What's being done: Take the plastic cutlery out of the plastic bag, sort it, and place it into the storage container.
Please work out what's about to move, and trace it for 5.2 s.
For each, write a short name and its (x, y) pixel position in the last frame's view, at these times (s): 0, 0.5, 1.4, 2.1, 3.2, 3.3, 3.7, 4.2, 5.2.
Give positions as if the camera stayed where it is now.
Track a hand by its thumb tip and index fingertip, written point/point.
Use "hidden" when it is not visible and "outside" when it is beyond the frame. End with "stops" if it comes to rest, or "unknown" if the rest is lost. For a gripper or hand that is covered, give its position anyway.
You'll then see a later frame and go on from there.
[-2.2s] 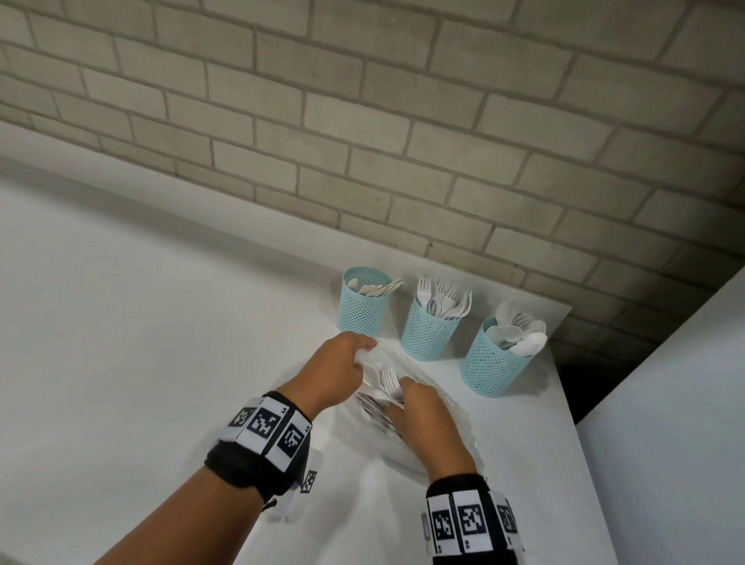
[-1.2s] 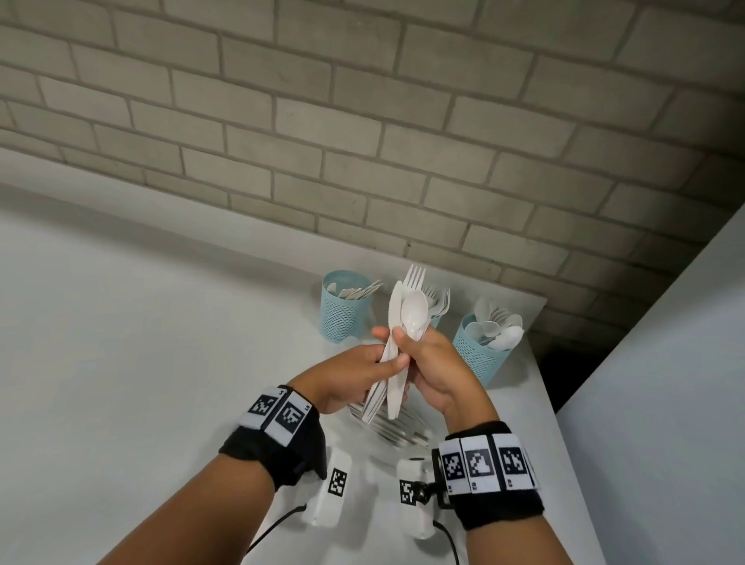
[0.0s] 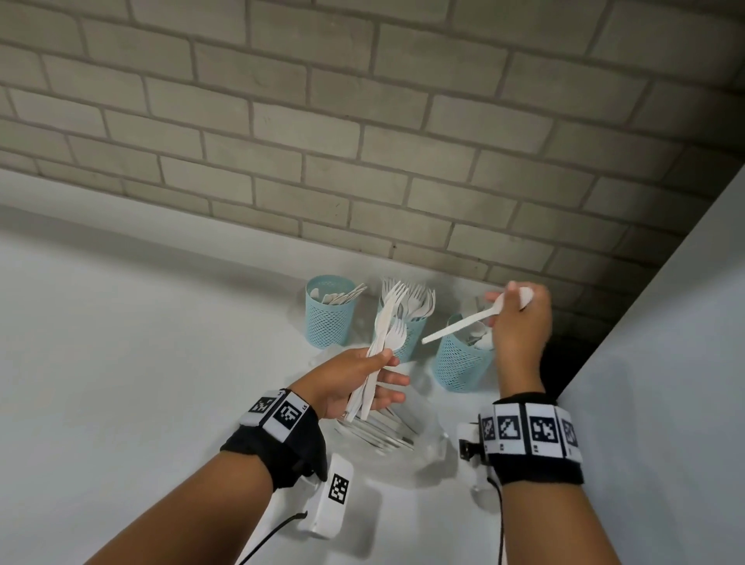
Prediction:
bunch of white plastic cutlery: (378, 350) (375, 347) (376, 360) (377, 355) (448, 282) (427, 294) hidden hidden hidden
white plastic knife: hidden hidden hidden (370, 335) (359, 324) (360, 332) (359, 334) (357, 350) hidden
white plastic spoon: hidden hidden hidden (363, 329) (353, 317) (357, 316) (349, 318) (354, 320) (340, 322)
left hand: (393, 350)/(400, 365) (371, 327)/(395, 357) (378, 341)/(397, 367) (374, 334)/(391, 357) (363, 316)/(373, 335) (359, 313)/(375, 331) (358, 319)/(377, 323) (355, 323)/(376, 337) (342, 320)/(357, 323)
right hand: (511, 283)/(506, 289) (475, 321)/(475, 308) (416, 300)/(412, 309) (390, 323)/(398, 313) (469, 265)/(467, 262) (441, 269)/(444, 265) (414, 282)/(413, 279) (367, 313)/(372, 300) (340, 277)/(341, 278)

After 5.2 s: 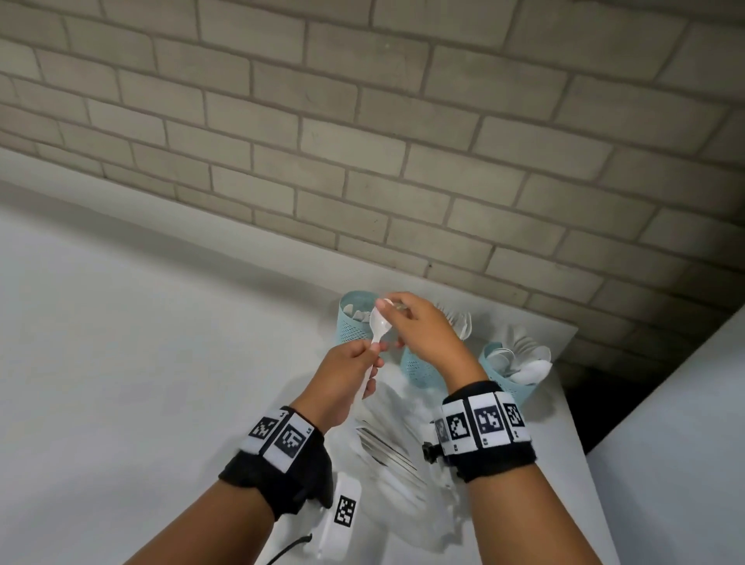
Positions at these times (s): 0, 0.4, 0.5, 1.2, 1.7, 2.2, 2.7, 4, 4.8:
clear plastic bag: (402, 468) (402, 468) (402, 468) (399, 450) (395, 434) (393, 441) (386, 455) (393, 469) (393, 469)
white plastic spoon: (374, 344) (486, 332) (540, 324) hidden hidden hidden hidden hidden hidden
bunch of white plastic knives: hidden hidden hidden hidden hidden hidden (389, 406) (400, 370) (402, 387)
few white plastic spoons: hidden hidden hidden hidden hidden hidden hidden (426, 370) (426, 388)
left hand: (376, 342)/(391, 346) (398, 348)/(397, 365) (389, 361)/(379, 368) (363, 422)/(365, 366) (350, 422)/(374, 370) (340, 417)/(373, 371) (347, 406)/(378, 366) (414, 375)/(427, 391) (412, 396)/(424, 392)
right hand: (378, 298)/(378, 298) (512, 306)/(510, 309) (573, 305)/(571, 304) (440, 370)/(420, 373) (364, 442)/(389, 411) (371, 440)/(384, 430) (400, 429)/(398, 425) (406, 349)/(392, 352) (442, 360)/(413, 361)

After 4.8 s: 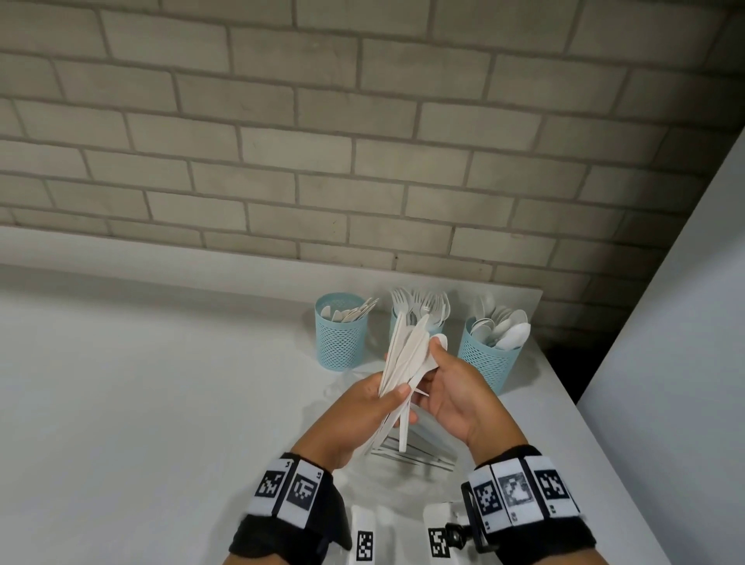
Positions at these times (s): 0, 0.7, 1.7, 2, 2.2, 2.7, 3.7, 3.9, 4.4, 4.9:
bunch of white plastic knives: (398, 375) (384, 372) (398, 357) (394, 363) (391, 364) (396, 370) (399, 378) (400, 376) (397, 372) (402, 260)
few white plastic spoons: (421, 370) (417, 371) (519, 291) (486, 328) (516, 295) (489, 332) hidden hidden hidden hidden
left hand: (410, 381)/(421, 374) (392, 365)/(407, 382) (407, 344)/(422, 354) (400, 351)/(417, 348) (398, 352)/(414, 351) (400, 357)/(419, 362) (389, 360)/(410, 364) (395, 363)/(413, 365) (390, 359)/(410, 361) (361, 335)/(374, 353)
right hand: (430, 340)/(402, 348) (429, 340)/(414, 341) (556, 245)/(570, 241) (502, 278)/(511, 282) (548, 250)/(555, 253) (492, 301)/(498, 305) (399, 338)/(392, 332) (402, 335)/(393, 332) (384, 321)/(378, 317) (406, 223)/(408, 221)

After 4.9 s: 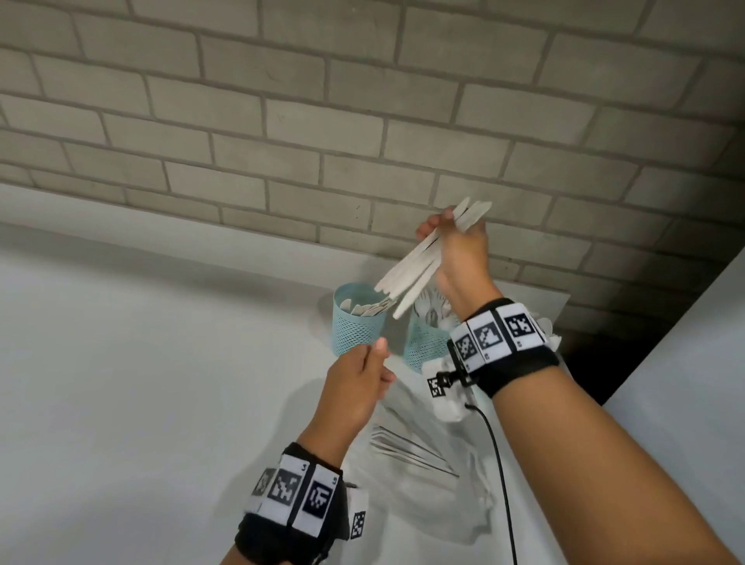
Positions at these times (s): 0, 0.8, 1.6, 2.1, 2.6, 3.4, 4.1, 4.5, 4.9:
clear plastic bag: (417, 464) (417, 464) (420, 467) (421, 445) (431, 444) (413, 452) (432, 466) (416, 470) (416, 470)
bunch of white plastic knives: (431, 256) (366, 298) (376, 307) stops
bunch of white plastic forks: hidden hidden hidden hidden hidden (402, 403) (428, 392) (440, 365) (427, 370)
pair of white plastic knives: hidden hidden hidden hidden hidden hidden hidden (471, 355) (447, 375)
white plastic spoon: hidden hidden hidden hidden hidden hidden hidden (449, 333) (431, 329)
left hand: (384, 336)/(396, 355) (366, 399)/(382, 396) (375, 421)/(382, 375) (366, 418)/(389, 372) (365, 421)/(390, 373) (359, 414)/(381, 371) (408, 395)/(392, 361) (446, 362)/(446, 353) (430, 356)/(447, 361)
right hand: (440, 218)/(443, 216) (368, 259)/(364, 237) (408, 388)/(393, 401) (387, 449)/(388, 402) (379, 445)/(393, 408) (412, 431)/(414, 425) (434, 398)/(423, 404) (437, 348)/(418, 352) (427, 328)/(402, 333)

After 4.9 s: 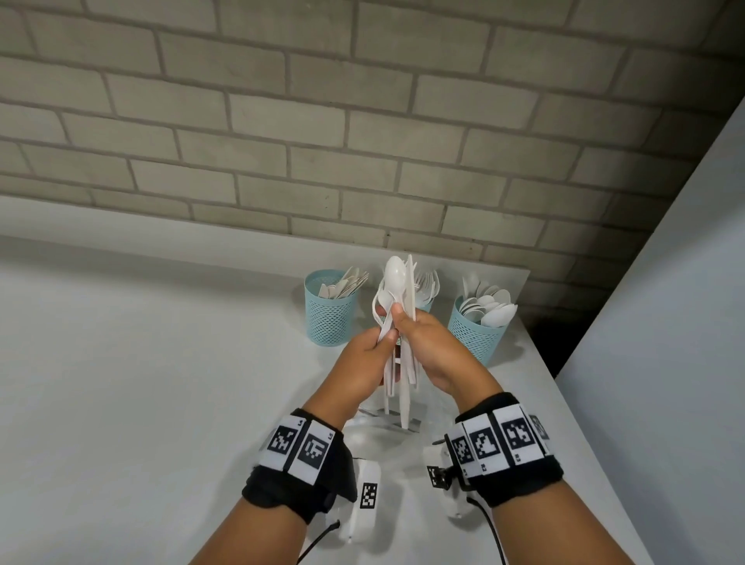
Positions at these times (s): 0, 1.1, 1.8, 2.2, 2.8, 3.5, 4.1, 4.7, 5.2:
bunch of white plastic forks: (393, 338) (357, 343) (341, 333) (300, 306) (298, 299) (365, 320) (381, 325) (380, 317) (384, 315)
pair of white plastic knives: (409, 338) (409, 333) (408, 298) (375, 207) (340, 279) hidden hidden hidden hidden
white plastic spoon: (395, 301) (369, 328) (356, 318) (312, 294) (317, 297) (384, 332) (508, 271) hidden hidden
left hand: (395, 324)/(411, 329) (374, 343)/(388, 330) (358, 331)/(367, 321) (317, 307)/(323, 298) (315, 308)/(321, 297) (377, 313)/(386, 311) (392, 330)/(400, 321) (382, 315)/(398, 314) (386, 327)/(401, 328)
right hand: (391, 299)/(369, 306) (395, 323)/(375, 329) (404, 286)/(393, 284) (367, 188)/(356, 209) (335, 224)/(330, 218) (395, 288)/(389, 279) (534, 239)/(546, 224) (456, 265)/(460, 256) (374, 281)/(382, 272)

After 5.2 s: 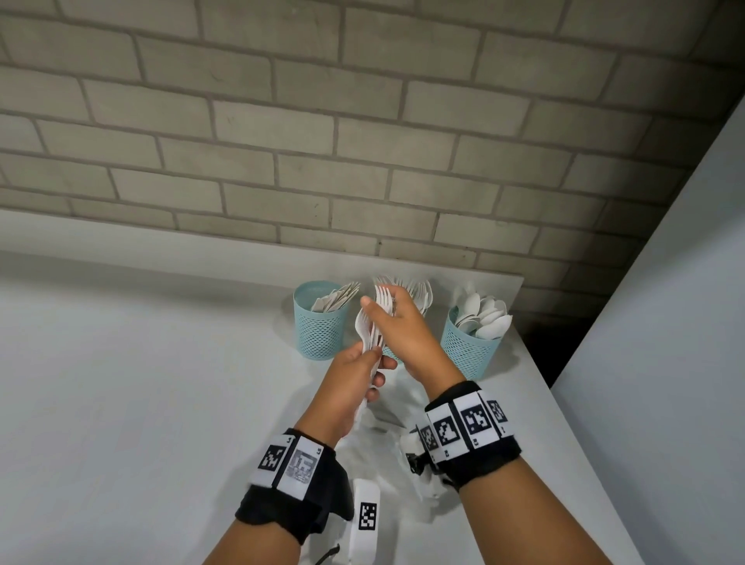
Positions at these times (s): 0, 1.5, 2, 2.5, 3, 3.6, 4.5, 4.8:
clear plastic bag: (390, 457) (390, 457) (390, 457) (391, 452) (377, 445) (365, 458) (384, 424) (386, 436)
bunch of white plastic forks: (375, 332) (390, 337) (397, 335) (456, 261) (396, 285) (402, 300) stops
left hand: (378, 344)/(393, 344) (369, 330)/(384, 352) (361, 331)/(370, 357) (379, 372)/(367, 375) (311, 393)/(335, 394) (318, 395)/(332, 374) (322, 386)/(327, 373) (332, 390)/(343, 383)
right hand: (365, 296)/(373, 285) (404, 283)/(433, 261) (405, 303)/(425, 289) (467, 235)/(493, 227) (397, 276)/(402, 261) (336, 399)/(331, 397) (428, 386)/(425, 385) (435, 353)/(439, 357)

